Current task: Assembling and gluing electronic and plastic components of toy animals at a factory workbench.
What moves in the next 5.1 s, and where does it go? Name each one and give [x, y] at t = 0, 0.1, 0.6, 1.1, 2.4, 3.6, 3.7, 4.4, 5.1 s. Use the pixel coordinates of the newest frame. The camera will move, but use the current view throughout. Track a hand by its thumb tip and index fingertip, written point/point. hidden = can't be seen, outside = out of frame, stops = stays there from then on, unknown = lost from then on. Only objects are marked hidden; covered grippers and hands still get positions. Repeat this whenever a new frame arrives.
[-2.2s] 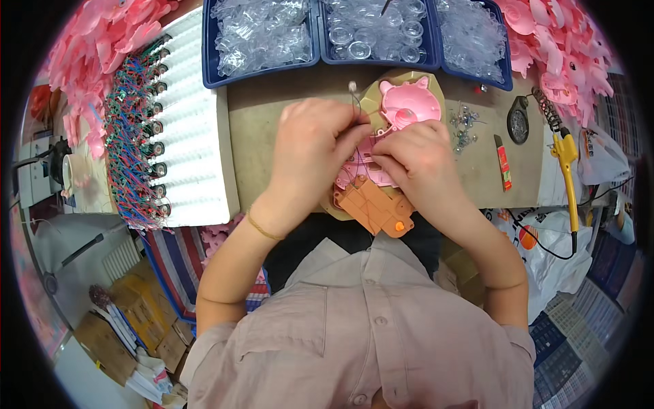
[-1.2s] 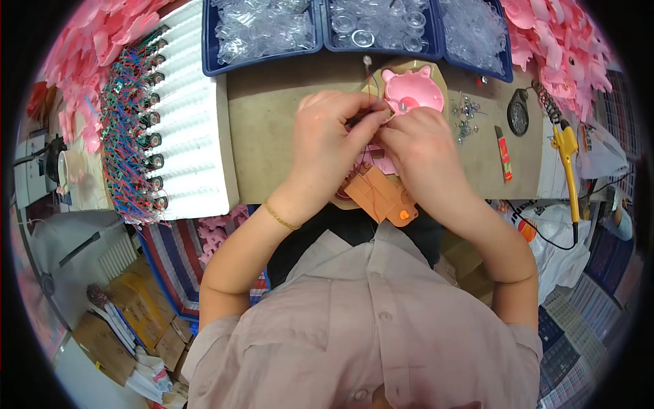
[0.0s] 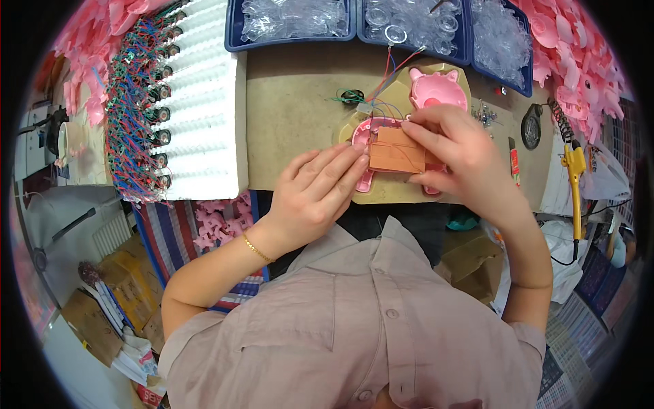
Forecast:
brown plastic gearbox with orange knob: [399, 152] [402, 152] [423, 145] [413, 148] stops
wire harness with small round speaker: [365, 105] [365, 105] [365, 105] [371, 104] [402, 118] [393, 119] [402, 115] [414, 120] [405, 137]
left hand: [344, 183]/[363, 158] [348, 183]/[366, 159] [396, 167]/[409, 135] [377, 116]/[357, 111] [376, 130]/[385, 114] [366, 127]/[362, 121] [375, 126]/[370, 120] [399, 125]/[390, 118] [382, 180]/[400, 154]
right hand: [425, 177]/[409, 127] [422, 176]/[411, 127] [433, 170]/[443, 136] [404, 99]/[392, 82] [447, 108]/[438, 89] [414, 119]/[415, 113] [421, 120]/[423, 114] [438, 111]/[438, 104] [463, 158]/[469, 133]

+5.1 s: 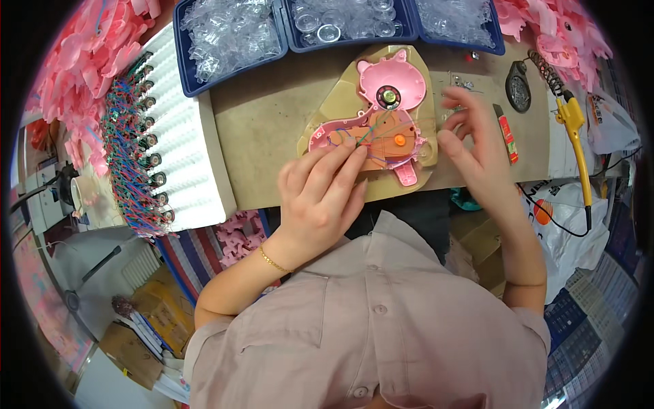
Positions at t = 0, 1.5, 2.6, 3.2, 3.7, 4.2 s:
pink toy unicorn half shell: hidden hidden hidden hidden [97, 18] [59, 83]
left hand: [356, 180]/[363, 151] [369, 184]/[391, 161] [379, 189]/[387, 173] [379, 199]/[401, 168] unknown
right hand: [436, 140]/[438, 112] [425, 137]/[429, 129] [432, 150]/[428, 139] [396, 15]/[389, 3] [383, 14]/[388, 7] [440, 41]/[430, 18]

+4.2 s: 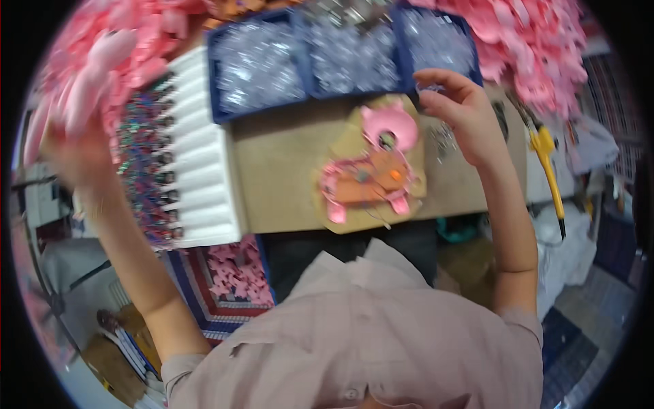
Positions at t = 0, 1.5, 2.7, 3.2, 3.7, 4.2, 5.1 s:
pink toy unicorn half shell: [87, 87] [272, 197] [344, 171] [346, 173] [388, 196] [384, 178] [348, 189]
clear plastic dome: [421, 90] [414, 190] stops
left hand: [57, 108]/[65, 85] [276, 220]/[260, 171] [347, 206]/[339, 188] [353, 208]/[340, 181] [350, 196]/[368, 164] [361, 201]/[359, 176] [351, 269]/[366, 246]
right hand: [426, 96]/[420, 75] [421, 183]/[416, 164] [362, 198]/[361, 188] [363, 200]/[369, 194] [437, 156]/[426, 125] [404, 195]/[374, 152] [389, 203]/[349, 167]

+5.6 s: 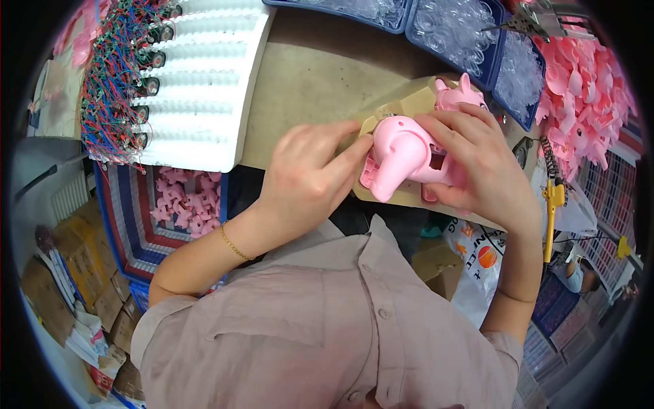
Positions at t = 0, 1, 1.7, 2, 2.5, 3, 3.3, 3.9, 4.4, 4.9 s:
black hanging power screwdriver: [547, 18] [547, 18] [547, 18] [547, 18] [547, 18] [615, 91] [611, 114] hidden [612, 191] [626, 286]
left hand: [347, 161]/[370, 137] [410, 177]/[452, 138] [431, 185]/[449, 143] [436, 183]/[457, 141] [434, 181]/[448, 142] [461, 176]/[471, 118] [457, 174]/[468, 119] [438, 150]/[467, 112] [436, 145]/[461, 114] [444, 141]/[476, 114]
right hand: [439, 185]/[423, 120] [440, 199]/[421, 208] [451, 69]/[452, 78] [463, 64]/[458, 73] unknown

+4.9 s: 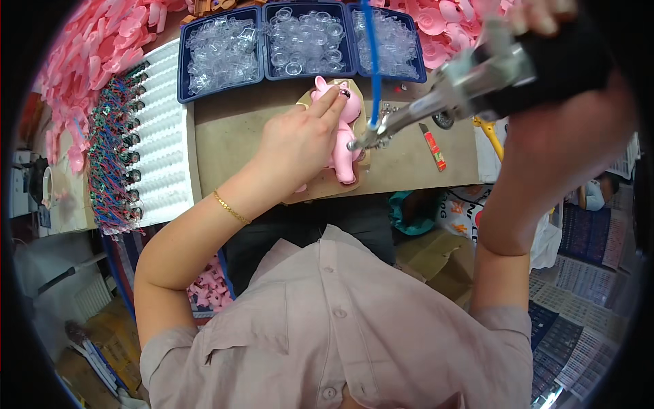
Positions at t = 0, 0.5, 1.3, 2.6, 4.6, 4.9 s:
pink toy unicorn half shell: [341, 136] [341, 136] [341, 136] [341, 136] [322, 140] [320, 142]
black hanging power screwdriver: [511, 74] [439, 99] [404, 27] [391, 1] hidden hidden
left hand: [326, 133]/[338, 99] [325, 135]/[333, 105] [243, 52]/[242, 47] [300, 221]/[297, 217] [301, 173]/[291, 136] [296, 167]/[289, 131]

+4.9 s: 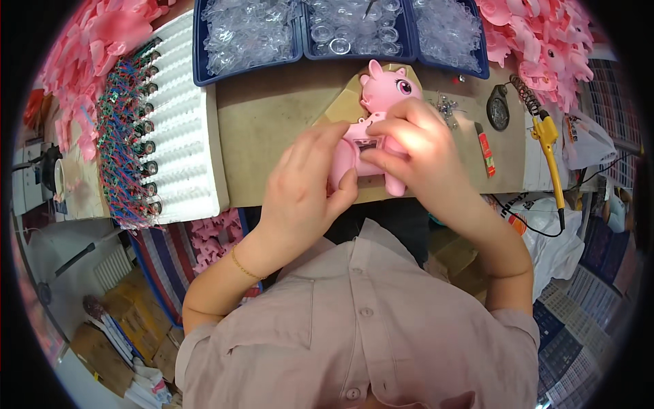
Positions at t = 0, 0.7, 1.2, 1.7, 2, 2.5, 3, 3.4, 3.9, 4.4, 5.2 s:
pink toy unicorn half shell: hidden hidden [348, 144] [304, 164] [278, 162] [314, 181] [342, 208] [336, 198] [304, 200] [202, 254] hidden
pink toy unicorn half shell: [370, 131] [378, 130] [325, 142] [325, 188] [324, 209] [284, 139] [362, 245] [326, 161] [344, 205] [208, 253] hidden
clear plastic dome: hidden hidden [279, 119] [237, 147] [222, 168] [237, 177] [321, 270] [294, 179] hidden hidden hidden
small clear plastic insert: hidden hidden [461, 18] [412, 181] [316, 195] hidden hidden hidden hidden hidden hidden
left hand: [346, 169]/[342, 126] [364, 176]/[374, 132] [285, 164]/[322, 134] [262, 207]/[303, 132] [312, 217]/[302, 152] [345, 246]/[318, 163] [334, 227]/[321, 184] [331, 236]/[326, 179] [253, 176]/[351, 191] [192, 288]/[198, 273] [232, 3]/[222, 8]
right hand: [375, 158]/[371, 137] [452, 54]/[455, 43] [454, 27]/[451, 17] [421, 167]/[425, 147] [324, 204]/[330, 191] [321, 230]/[314, 159] [505, 169]/[413, 136] [431, 90]/[381, 92] [329, 224]/[344, 83] [358, 188]/[346, 152] unknown

